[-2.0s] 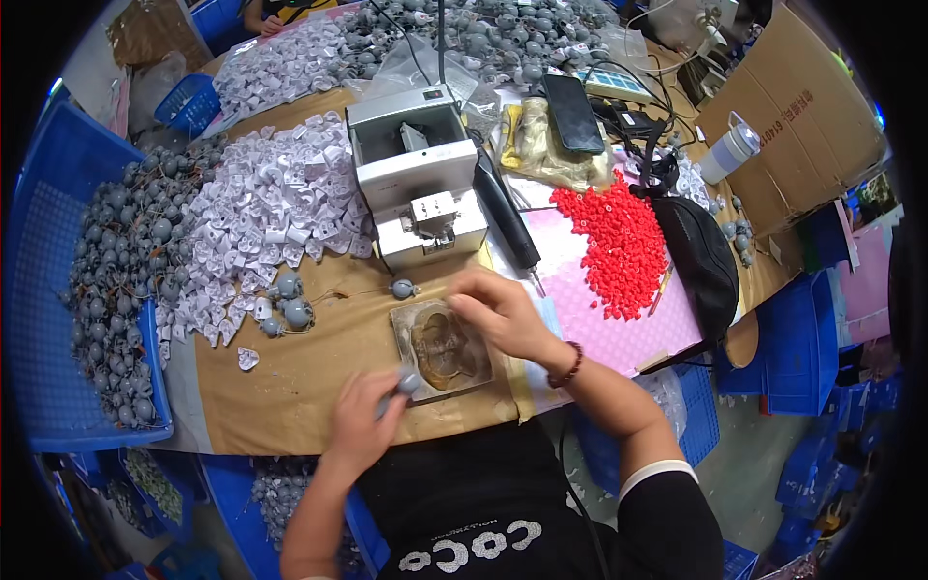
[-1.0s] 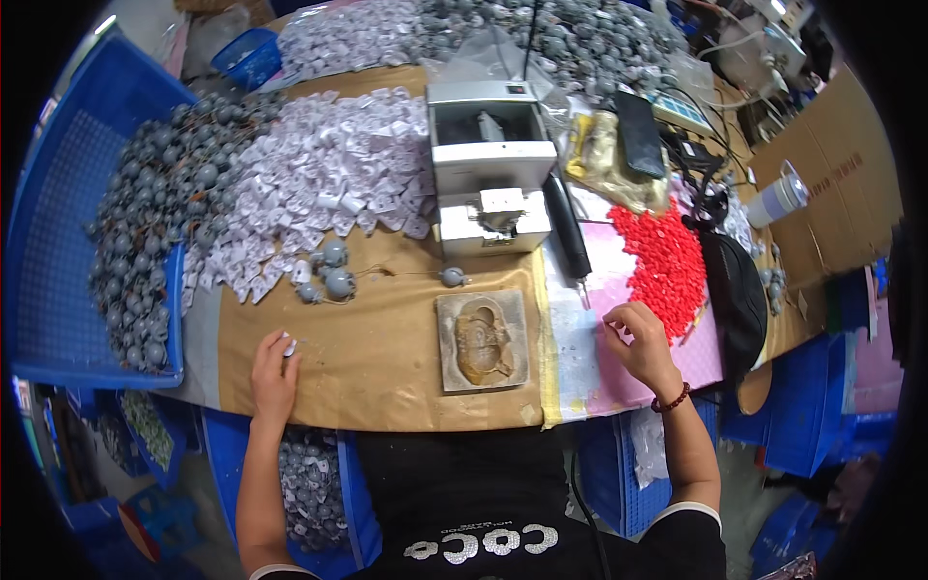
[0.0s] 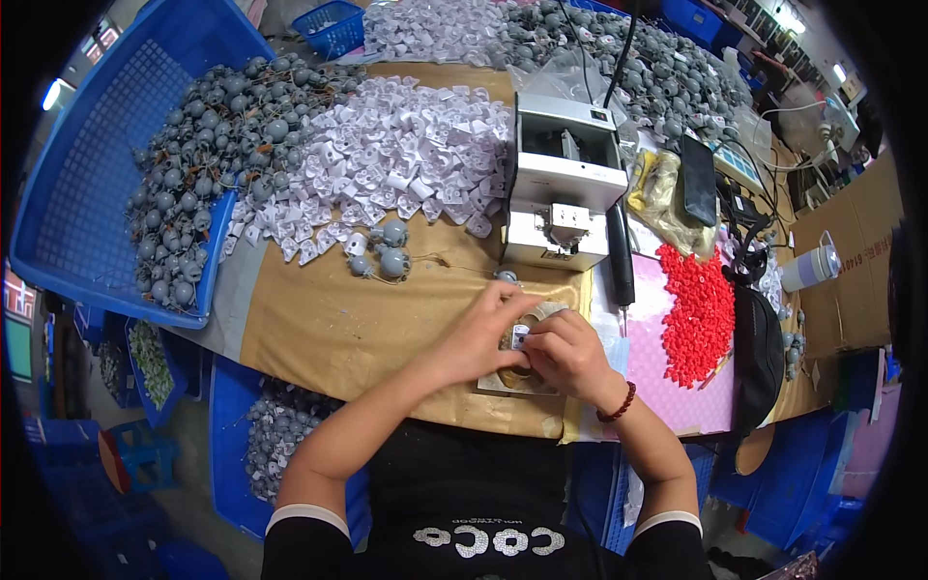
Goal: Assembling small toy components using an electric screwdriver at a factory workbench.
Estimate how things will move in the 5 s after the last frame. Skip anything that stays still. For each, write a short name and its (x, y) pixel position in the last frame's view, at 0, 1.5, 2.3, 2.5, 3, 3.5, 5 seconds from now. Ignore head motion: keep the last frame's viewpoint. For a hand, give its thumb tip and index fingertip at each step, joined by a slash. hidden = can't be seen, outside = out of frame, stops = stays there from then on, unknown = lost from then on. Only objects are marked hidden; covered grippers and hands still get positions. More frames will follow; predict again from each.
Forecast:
black electric screwdriver: (621, 249) (621, 249) (621, 249) (621, 249) (621, 249) (621, 249) (690, 214)
grey ball parts on a string: (394, 264) (470, 372) (492, 338) (497, 328) (578, 352) (574, 336) (533, 323)
left hand: (517, 336)/(527, 304) (481, 378)/(479, 355) (492, 367)/(509, 338) (496, 369)/(517, 339) (503, 363)/(518, 339) (502, 367)/(521, 343) (520, 349)/(527, 323)
right hand: (534, 356)/(534, 344) (540, 352)/(533, 339) (535, 369)/(524, 350) (539, 360)/(528, 345) (572, 361)/(572, 336) (567, 349)/(561, 323) (655, 242)/(701, 214)

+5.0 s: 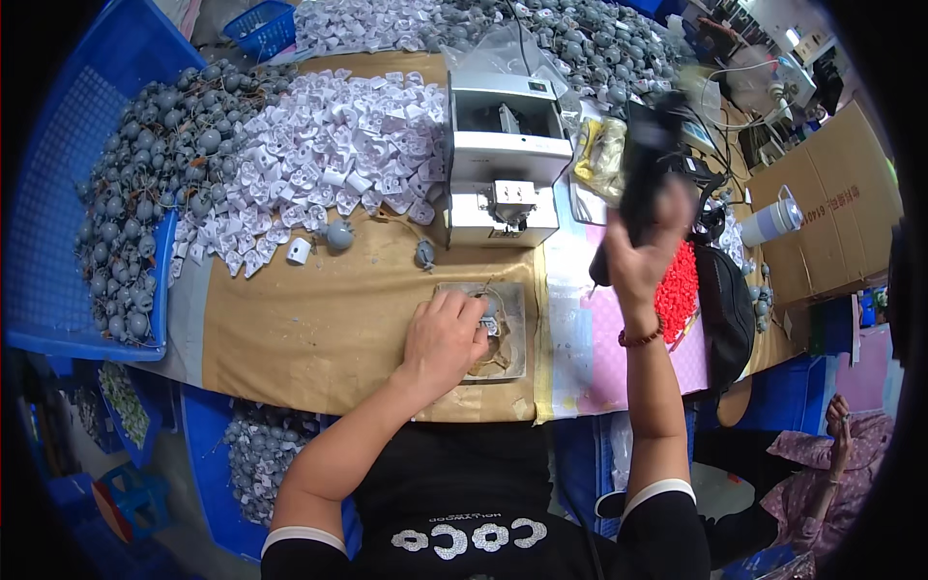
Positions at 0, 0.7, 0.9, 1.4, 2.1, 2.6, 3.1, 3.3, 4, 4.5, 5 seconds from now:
black electric screwdriver: (642, 177) (556, 121) (573, 182) (584, 231) (583, 283) (582, 227) (566, 207) (576, 222) stops
white plastic housing: (299, 251) (299, 251) (299, 251) (299, 251) (299, 251) (299, 251) (299, 251) (299, 251) (299, 251) (305, 268) (488, 327)
small red plastic piece: hidden hidden hidden hidden hidden hidden hidden hidden hidden (630, 280) (527, 304)
left hand: (480, 334)/(483, 307) (479, 334)/(481, 307) (479, 335)/(479, 308) (479, 332)/(478, 311) (481, 338)/(480, 313) (483, 338)/(479, 308) (478, 334)/(472, 306) (479, 337)/(478, 312) (309, 404)/(308, 374) (314, 281)/(308, 252) (486, 344)/(486, 310)
right hand: (608, 209)/(653, 176) (498, 169)/(520, 125) (497, 249)/(519, 178) (484, 291)/(513, 212) (481, 318)/(502, 254) (496, 282)/(512, 226) (553, 242)/(563, 218) (500, 291)/(500, 285) (622, 289)/(620, 282) (633, 284)/(629, 278) (530, 316)/(528, 303)

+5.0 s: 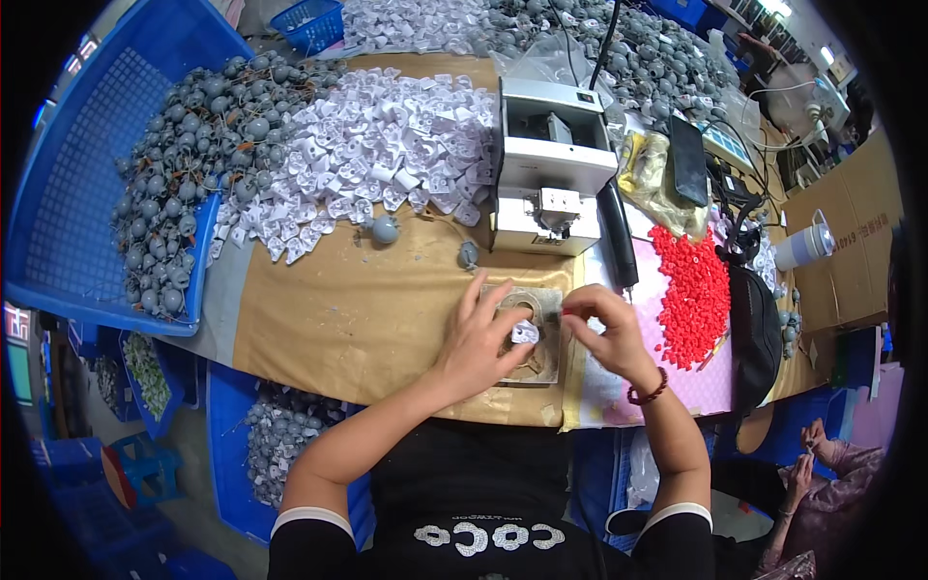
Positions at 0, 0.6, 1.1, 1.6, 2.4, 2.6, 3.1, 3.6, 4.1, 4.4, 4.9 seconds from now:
black electric screwdriver: (618, 235) (618, 235) (618, 235) (618, 235) (618, 235) (618, 235) (618, 235) (618, 235) (618, 227) (644, 184) (631, 118)
grey ball parts on a string: (384, 231) (381, 226) (476, 317) (499, 380) (547, 335) (571, 338) (573, 303) (525, 310) stops
small red plastic piece: (564, 312) (540, 321) (517, 330) (517, 330) hidden hidden hidden hidden hidden hidden hidden
left hand: (521, 348)/(524, 315) (397, 251)/(399, 210) (482, 337)/(489, 280) (503, 396)/(512, 357) (495, 361)/(517, 328) (496, 358)/(517, 329) (499, 354)/(514, 330) (500, 355)/(511, 334) (516, 337)/(520, 313) stops
right hand: (566, 324)/(565, 312) (521, 347)/(519, 333) (518, 319)/(515, 274) (535, 346)/(525, 330) (569, 347)/(553, 328) (584, 349)/(579, 324) (569, 317)/(565, 291) (522, 327)/(536, 308) (610, 228)/(623, 206) (632, 225)/(664, 193) (558, 139)/(584, 107)

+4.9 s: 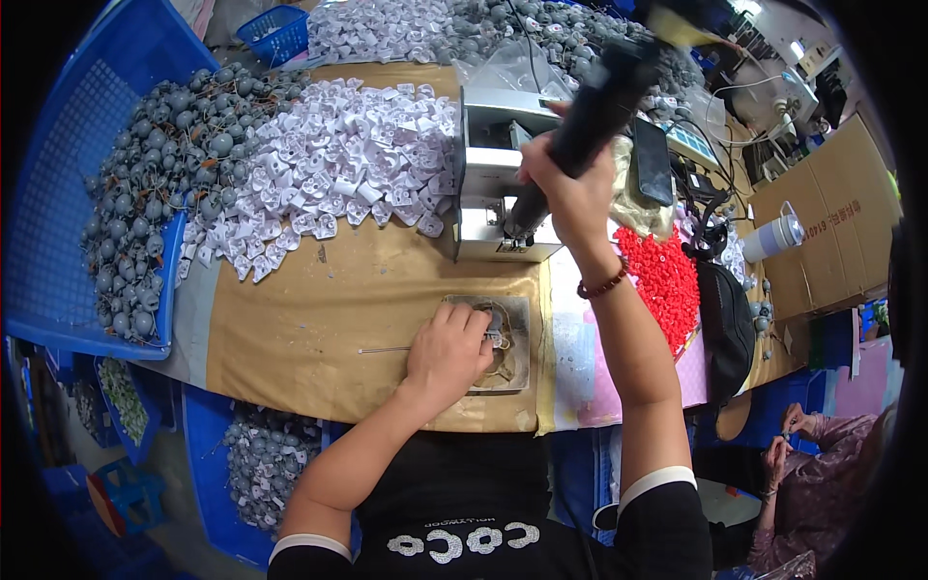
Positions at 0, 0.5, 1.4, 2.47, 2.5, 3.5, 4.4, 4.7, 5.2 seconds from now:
black electric screwdriver: (592, 123) (588, 235) (569, 303) (574, 241) stops
white plastic housing: hidden hidden hidden hidden hidden (335, 234) (481, 336) stops
grey ball parts on a string: hidden hidden hidden hidden hidden hidden hidden (211, 164) (333, 233)
left hand: (484, 347)/(486, 320) (483, 347)/(483, 321) (484, 345)/(483, 321) (483, 351)/(490, 325) (484, 351)/(491, 325) (340, 240)/(331, 231) (312, 228)/(309, 211) (217, 170)/(214, 154) (330, 178)/(345, 156)
right hand: (518, 148)/(544, 114) (491, 293)/(505, 272) (480, 337)/(498, 268) (494, 296)/(496, 291) (494, 286)/(495, 283) (632, 296)/(632, 293) (501, 354)/(491, 341) (506, 350)/(503, 324) (538, 307)/(539, 281)

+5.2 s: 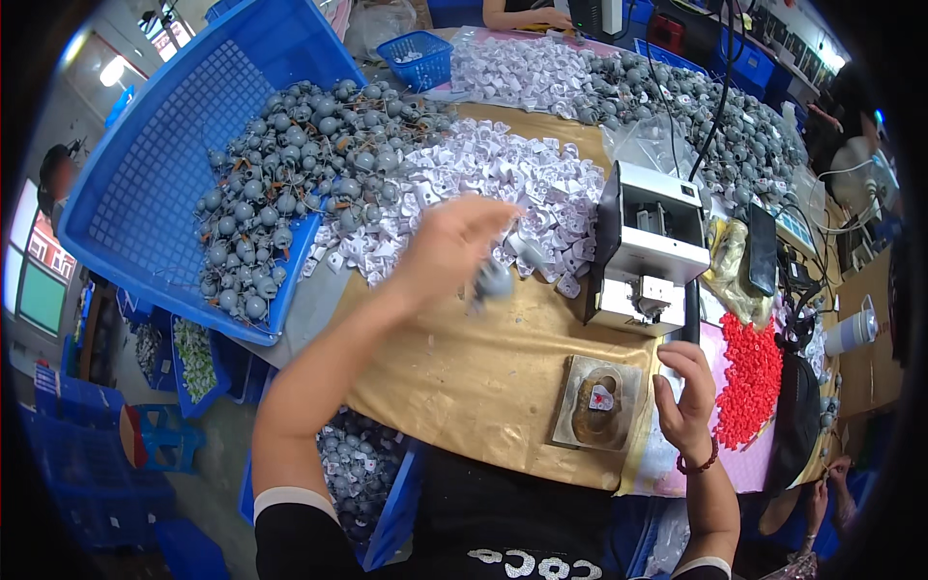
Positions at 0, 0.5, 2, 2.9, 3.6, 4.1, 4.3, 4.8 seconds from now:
black electric screwdriver: (690, 322) (690, 322) (690, 322) (690, 322) (695, 313) (751, 235) (709, 215) (713, 332)
grey ball parts on a string: (493, 281) (573, 452) (650, 398) (607, 383) stops
left hand: (499, 229)/(515, 212) (591, 446)/(597, 416) (578, 426)/(597, 400) (581, 419)/(593, 402) (593, 403)/(602, 380) stops
right hand: (654, 380)/(662, 358) (624, 417)/(621, 405) (646, 411)/(645, 388) (607, 398)/(610, 368) (684, 311)/(704, 286) (677, 245)/(708, 197) (654, 244)/(674, 224) (627, 364)/(662, 298)

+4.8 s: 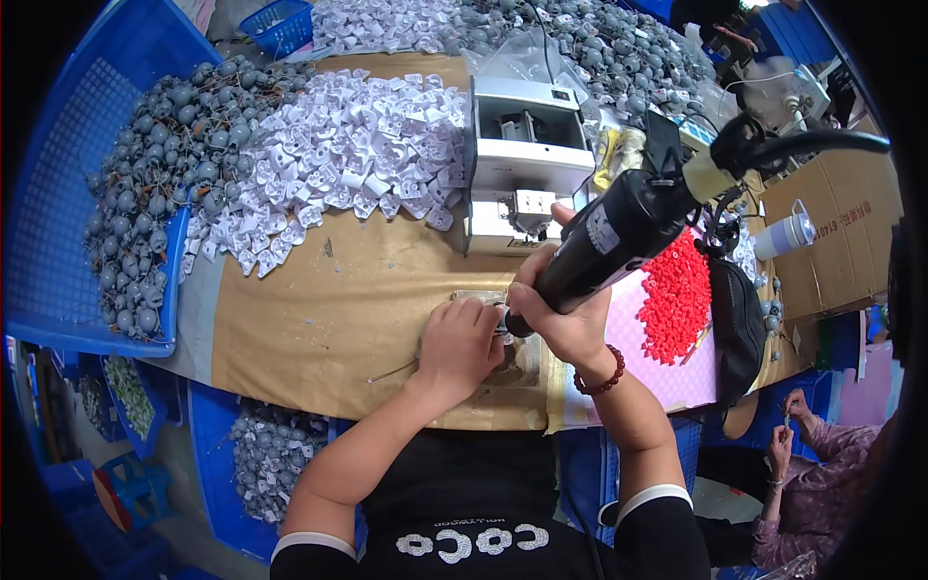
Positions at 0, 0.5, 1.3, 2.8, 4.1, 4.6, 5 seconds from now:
black electric screwdriver: (609, 239) (602, 277) (589, 294) (581, 244) stops
white plastic housing: hidden hidden hidden (309, 219) (507, 337) (497, 335) (500, 337)
left hand: (494, 340)/(498, 317) (495, 340)/(497, 318) (493, 340)/(494, 316) (310, 229)/(300, 211) (497, 349)/(506, 333) (271, 178)/(267, 155) (255, 145)/(254, 124)
right hand: (508, 291)/(538, 210) (500, 322)/(538, 234) (502, 329)/(533, 249) (639, 263)/(636, 253) (569, 312)/(563, 303) (507, 349)/(504, 338) (512, 356)/(505, 337)

